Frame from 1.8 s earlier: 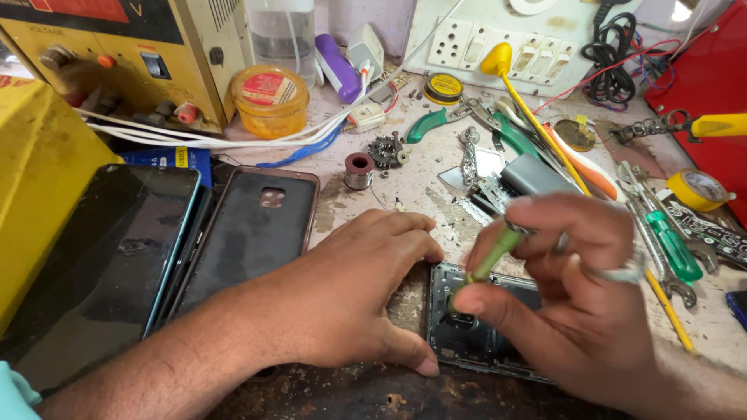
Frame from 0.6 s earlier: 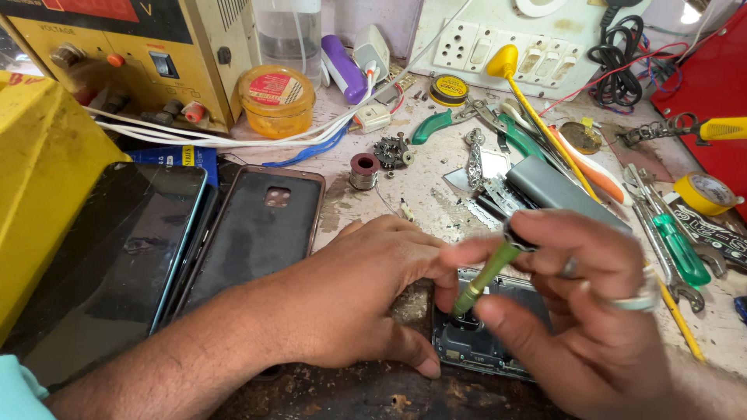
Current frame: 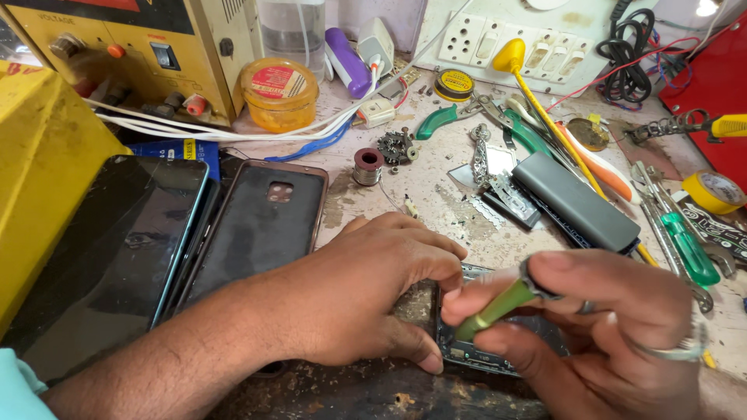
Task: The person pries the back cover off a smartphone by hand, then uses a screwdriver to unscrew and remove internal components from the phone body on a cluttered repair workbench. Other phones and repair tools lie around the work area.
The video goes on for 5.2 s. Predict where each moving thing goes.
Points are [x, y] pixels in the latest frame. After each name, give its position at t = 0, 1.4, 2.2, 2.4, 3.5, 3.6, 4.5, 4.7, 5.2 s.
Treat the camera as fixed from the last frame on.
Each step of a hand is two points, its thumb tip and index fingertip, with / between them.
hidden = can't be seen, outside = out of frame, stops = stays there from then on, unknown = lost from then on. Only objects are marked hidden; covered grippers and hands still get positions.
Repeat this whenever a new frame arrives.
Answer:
green precision screwdriver: [498, 307] [510, 302] [507, 309] [494, 302] [502, 303] [507, 300] [589, 164] [601, 237] [597, 264]
smartphone with exposed back: [531, 329] [536, 326] [541, 327] [537, 329] [544, 324] [545, 326] [553, 335] [570, 331] [563, 294]
left hand: [431, 374]/[454, 288] [428, 377]/[435, 302] [426, 374]/[435, 342] [424, 371]/[435, 343] [433, 363]/[439, 343] [433, 361]/[441, 344] [452, 379]/[430, 290] [463, 359]/[428, 279] [480, 288]/[434, 262]
right hand: [499, 340]/[555, 265] [488, 346]/[550, 251] [478, 353]/[545, 255] [482, 380]/[545, 265] [484, 355]/[544, 226] [489, 346]/[537, 237] [579, 210]/[574, 200] [568, 297]/[542, 236] [582, 324]/[556, 277]

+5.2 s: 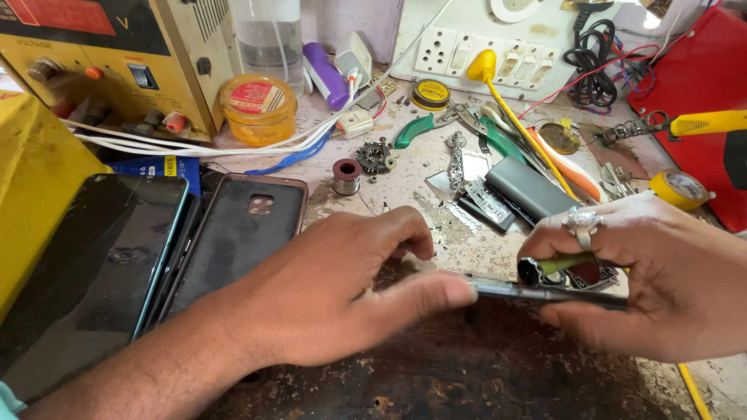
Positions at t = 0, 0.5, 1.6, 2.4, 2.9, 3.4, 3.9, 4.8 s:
green precision screwdriver: [563, 264] [562, 209] [592, 144] [612, 122] [518, 398] [471, 413] [512, 245] [524, 225]
smartphone with exposed back: [531, 293] [525, 256] [538, 199] [545, 171] [463, 358] [445, 353] [460, 348] [464, 345]
left hand: [447, 291]/[407, 267] [368, 249]/[381, 233] [395, 240]/[398, 188] [411, 228]/[438, 190] [412, 267]/[400, 249] [427, 252]/[421, 245] [423, 265]/[407, 258] outside/[424, 303]
right hand: [550, 321]/[526, 277] [534, 230]/[533, 218] [574, 166]/[585, 183] [598, 138]/[588, 142] [523, 369]/[496, 327] [480, 409]/[458, 380] [467, 282]/[489, 235] [491, 245]/[518, 226]

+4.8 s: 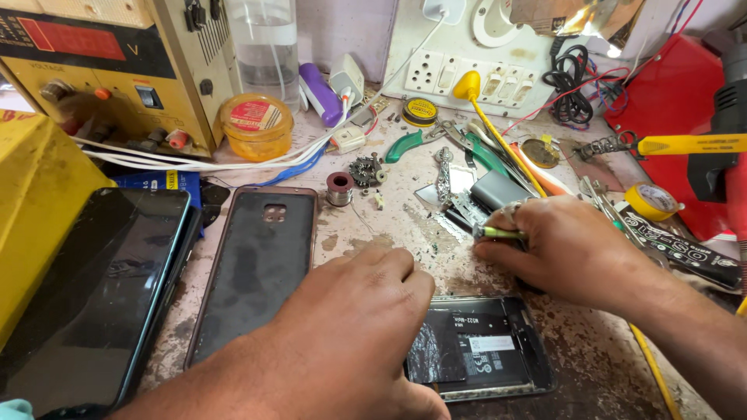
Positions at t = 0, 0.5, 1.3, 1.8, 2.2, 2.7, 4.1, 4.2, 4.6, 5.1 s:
green precision screwdriver: [505, 234] [474, 236] [490, 229] [470, 229] [485, 223] [486, 228] [447, 315] [458, 302] [480, 266] [482, 267]
smartphone with exposed back: [449, 348] [445, 363] [445, 363] [445, 363] [445, 363] [445, 363] [437, 359] [446, 345] [477, 307] [479, 309]
left hand: [434, 419]/[411, 308] [410, 283]/[392, 266] [411, 265]/[400, 255] [411, 261]/[407, 258] [413, 287]/[438, 277] [417, 282]/[438, 263] [380, 258]/[381, 249] [386, 268]/[389, 260] [382, 310]/[370, 311] [399, 341]/[391, 332]
right hand: [475, 253]/[500, 236] [456, 248]/[456, 230] [462, 247]/[474, 230] [451, 243]/[454, 224] [468, 236]/[473, 219] [466, 243]/[482, 225] outside/[404, 298] [453, 401]/[425, 283] [469, 364]/[463, 252] [468, 370]/[461, 251]

